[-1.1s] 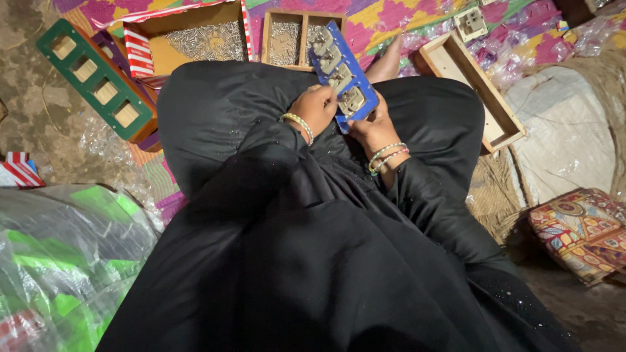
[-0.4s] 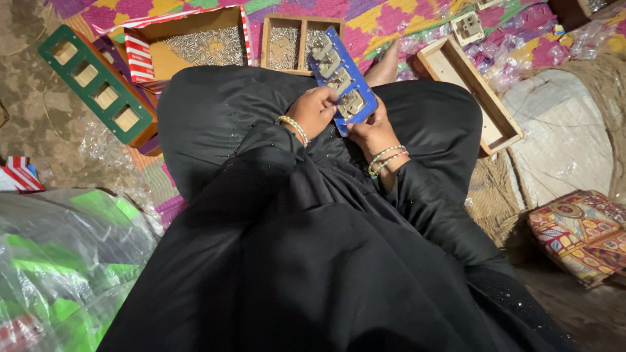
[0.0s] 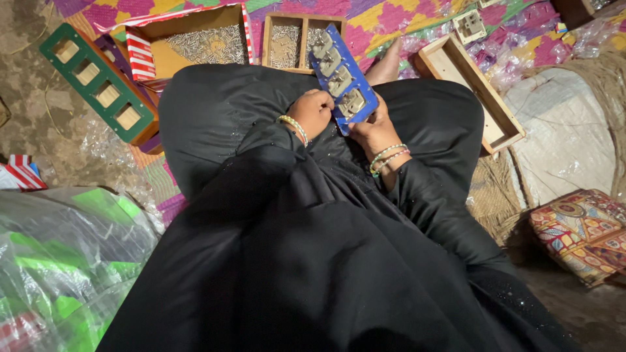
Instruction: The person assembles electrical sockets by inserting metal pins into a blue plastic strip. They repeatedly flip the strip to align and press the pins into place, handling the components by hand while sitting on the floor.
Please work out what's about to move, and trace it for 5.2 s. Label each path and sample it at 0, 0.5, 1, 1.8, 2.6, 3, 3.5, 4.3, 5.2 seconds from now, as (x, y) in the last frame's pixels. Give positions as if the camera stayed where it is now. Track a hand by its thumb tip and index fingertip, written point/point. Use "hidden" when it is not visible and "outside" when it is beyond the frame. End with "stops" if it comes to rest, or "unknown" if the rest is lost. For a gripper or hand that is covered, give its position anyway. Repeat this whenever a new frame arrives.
blue plastic strip with four sockets: (341, 79) (342, 80) (341, 80) (340, 79) (338, 72) (340, 73) (339, 71) (340, 67) (338, 59)
left hand: (326, 108)/(331, 104) (326, 110)/(331, 105) (332, 102)/(330, 102) (337, 120)/(335, 118) (341, 124)/(338, 123) (339, 121)/(335, 122) (338, 115)/(333, 119) (338, 111)/(335, 112) (333, 99)/(331, 106)
right hand: (351, 124)/(363, 91) (352, 123)/(364, 90) (352, 122)/(363, 90) (347, 124)/(360, 91) (348, 122)/(357, 89) (346, 122)/(356, 88) (343, 121)/(355, 85) (341, 113)/(359, 78) (334, 104)/(352, 70)

